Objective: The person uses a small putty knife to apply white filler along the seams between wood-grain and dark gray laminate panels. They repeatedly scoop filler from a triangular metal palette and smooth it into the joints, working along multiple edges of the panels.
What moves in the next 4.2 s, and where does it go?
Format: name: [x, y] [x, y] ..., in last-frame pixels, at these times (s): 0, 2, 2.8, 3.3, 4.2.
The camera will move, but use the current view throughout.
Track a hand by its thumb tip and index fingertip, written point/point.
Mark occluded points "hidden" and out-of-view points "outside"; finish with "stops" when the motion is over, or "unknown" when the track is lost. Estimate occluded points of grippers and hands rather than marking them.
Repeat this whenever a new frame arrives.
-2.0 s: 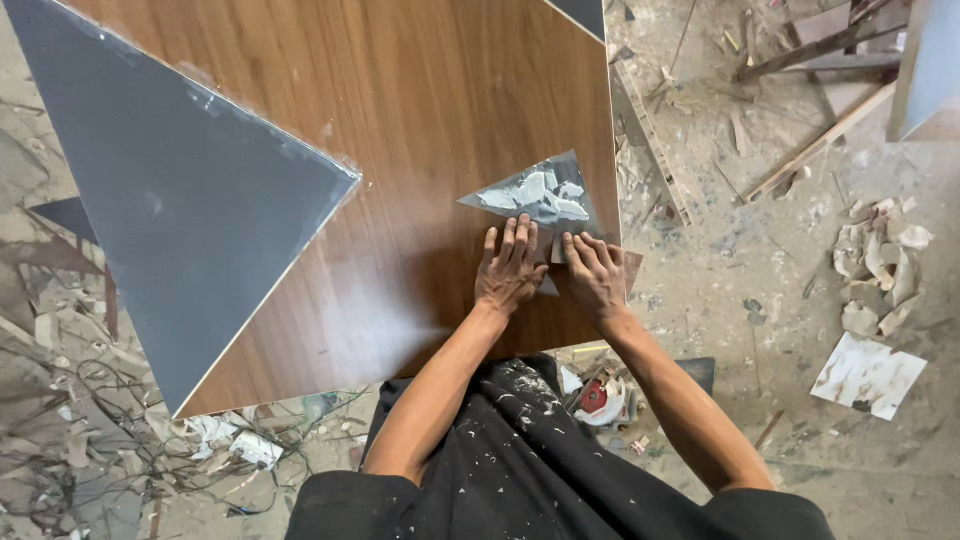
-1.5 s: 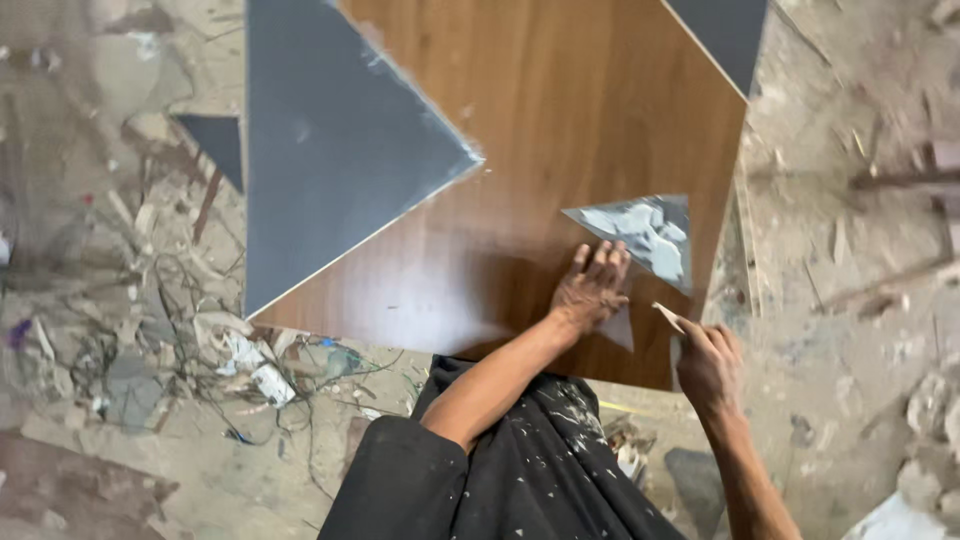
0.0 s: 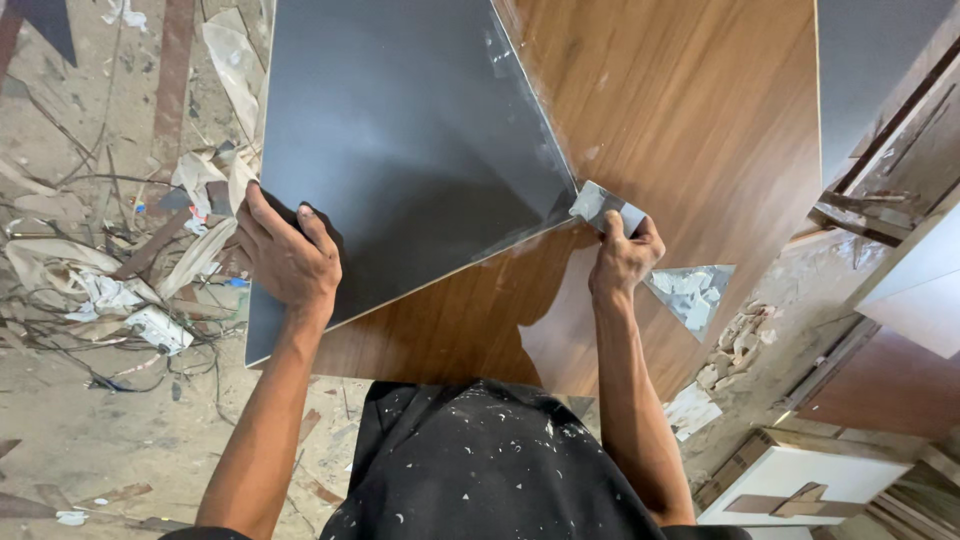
small putty knife: [607, 210] outside [594, 226] [553, 309] [697, 407]
left hand: [305, 207]/[249, 182] [310, 212]/[255, 189] [311, 213]/[253, 187] [425, 215]/[418, 188] [655, 223]/[649, 201]
right hand: [614, 212]/[615, 212] outside [593, 222]/[597, 219] [561, 311]/[557, 307] [705, 410]/[704, 408]

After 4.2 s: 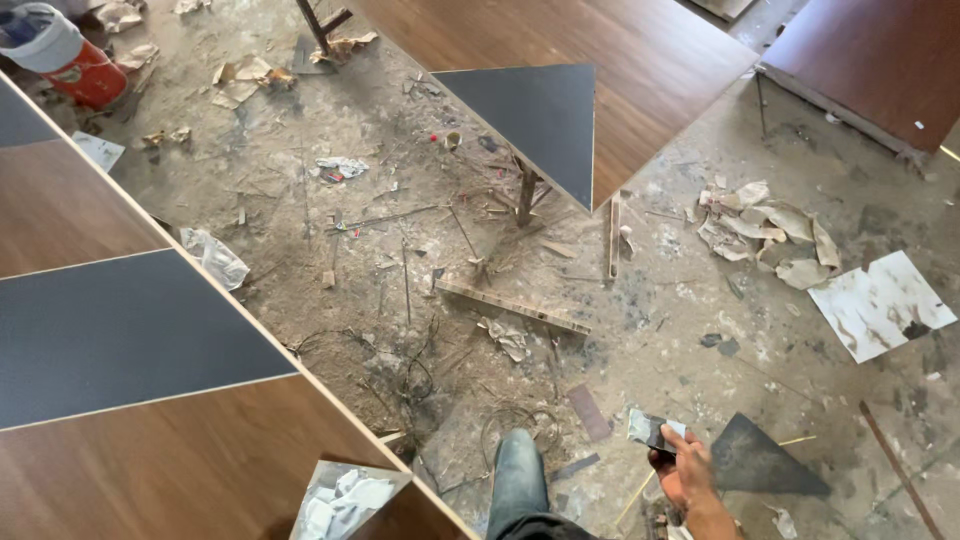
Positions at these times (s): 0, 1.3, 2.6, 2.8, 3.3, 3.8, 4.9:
small putty knife: [655, 432] [671, 100] [648, 57] [657, 48] [583, 75] [563, 97] [572, 101]
triangular palette with white filler: [342, 503] [611, 104] [560, 104] [521, 117] [532, 122] stops
left hand: [339, 473]/[327, 467] [623, 171]/[606, 171] [544, 164]/[546, 161] [517, 171]/[515, 168] [469, 152]/[465, 149] [428, 137]/[452, 147] [430, 143]/[454, 145]
right hand: [663, 423]/[665, 420] [675, 106]/[669, 101] [654, 52]/[647, 57] [665, 41]/[657, 44] [582, 78]/[583, 79] [569, 105]/[559, 94] [582, 103]/[573, 99]

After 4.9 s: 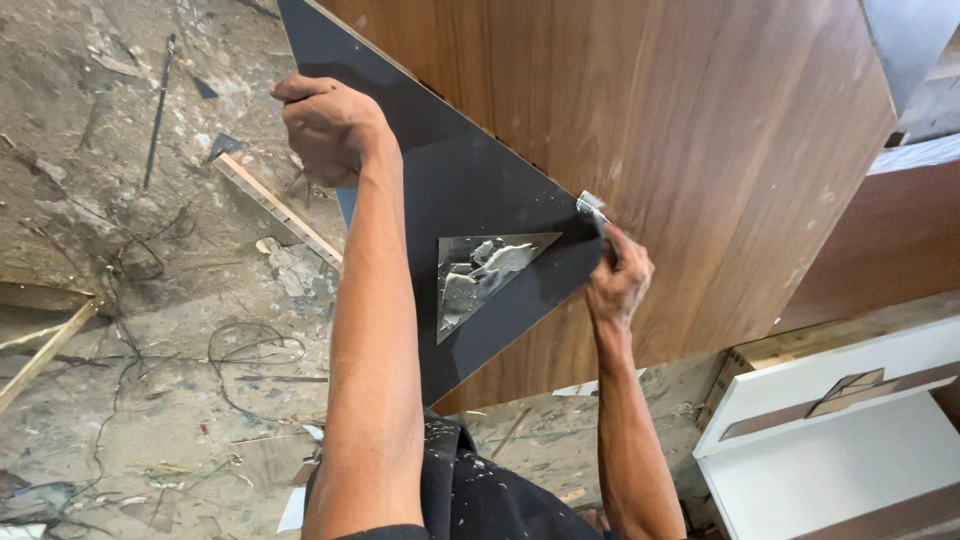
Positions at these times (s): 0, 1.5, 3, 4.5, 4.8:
small putty knife: [595, 218] [541, 192] [459, 292] [557, 352] [580, 311]
left hand: [268, 78]/[335, 109] [275, 87]/[343, 118] [455, 243]/[472, 174] [552, 130]/[612, 88] outside
right hand: [599, 241]/[600, 219] [544, 206]/[544, 179] [461, 315]/[458, 279] [568, 342]/[567, 333] [581, 306]/[601, 305]

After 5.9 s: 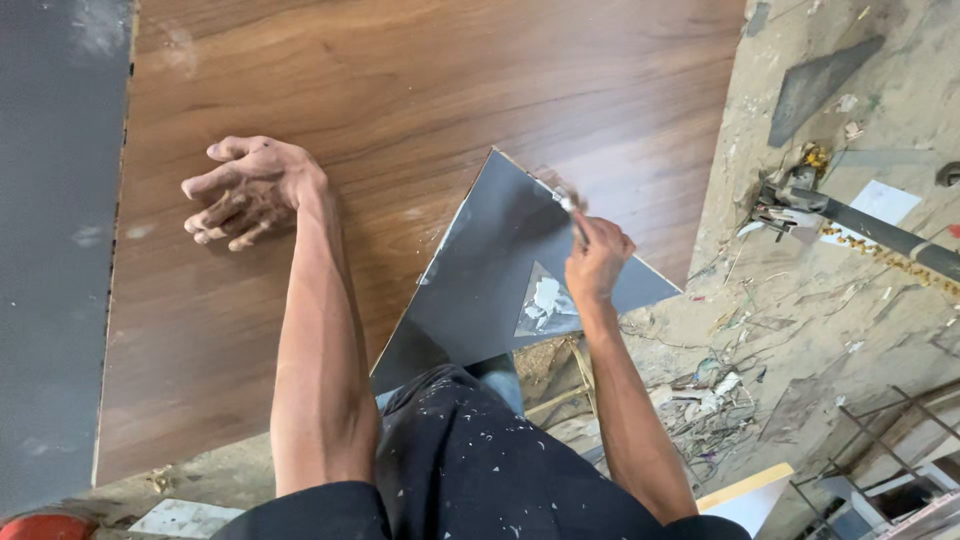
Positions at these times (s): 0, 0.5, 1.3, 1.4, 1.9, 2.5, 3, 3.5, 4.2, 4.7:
small putty knife: [573, 219] [568, 219] [584, 241] [581, 243] [606, 244] [611, 241] [519, 181] [519, 165] [515, 145] [492, 172]
left hand: [207, 149]/[178, 190] [198, 152]/[168, 192] [197, 155]/[172, 190] [194, 157]/[167, 193] [179, 149]/[152, 190] [199, 157]/[175, 194] [212, 151]/[188, 189] [218, 147]/[191, 185] stops
right hand: [561, 214]/[561, 192] [574, 217]/[575, 192] [576, 256]/[589, 217] [579, 254]/[582, 222] [593, 243]/[593, 225] [618, 221]/[621, 223] [509, 160]/[511, 137] [504, 155]/[504, 123] [504, 132]/[494, 118] [491, 171]/[480, 139]

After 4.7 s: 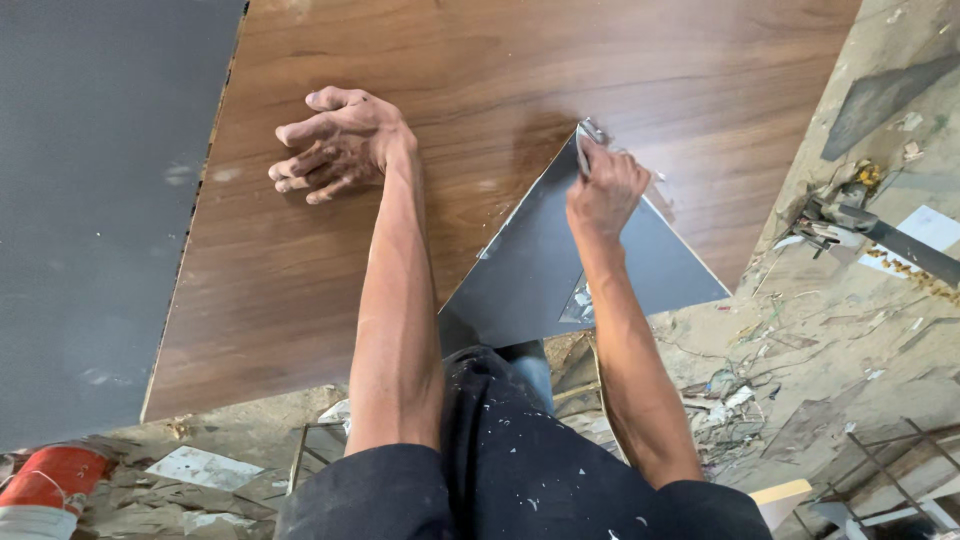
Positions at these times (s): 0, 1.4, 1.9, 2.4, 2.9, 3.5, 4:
small putty knife: [583, 150] [592, 314] [581, 297] [631, 316] [650, 183] [620, 166] [610, 144]
left hand: [312, 100]/[279, 136] [336, 89]/[284, 98] [559, 302]/[576, 261] [567, 292]/[589, 255] [307, 44]/[258, 16] [314, 69]/[275, 32] [317, 72]/[284, 38]
right hand: [583, 149]/[578, 115] [589, 293]/[595, 275] [576, 311]/[582, 278] [624, 300]/[625, 285] [645, 161]/[653, 131] [612, 152]/[615, 126] [598, 123]/[594, 104]

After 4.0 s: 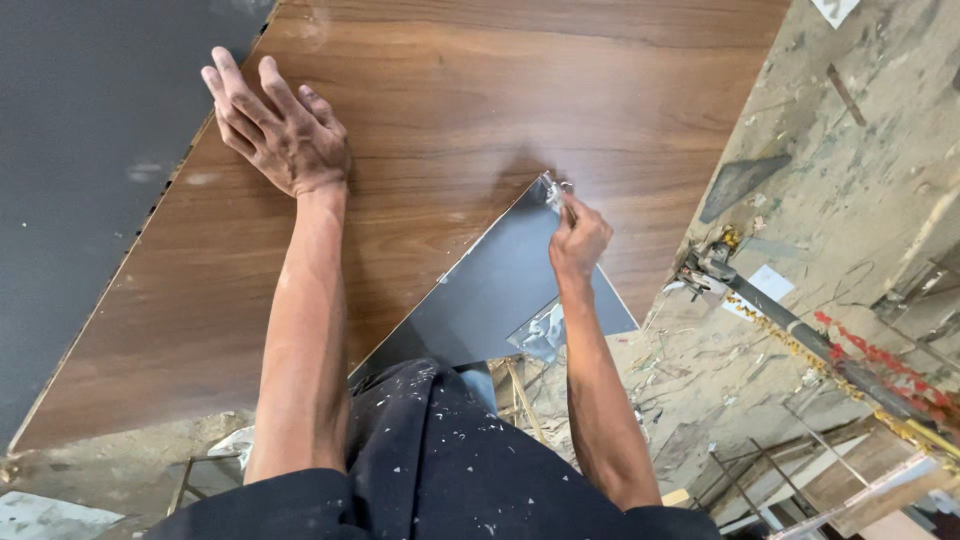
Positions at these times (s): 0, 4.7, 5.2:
small putty knife: [561, 204] [583, 226] [625, 343]
right hand: [552, 185]/[550, 169] [578, 215]/[587, 199] [638, 321]/[640, 326]

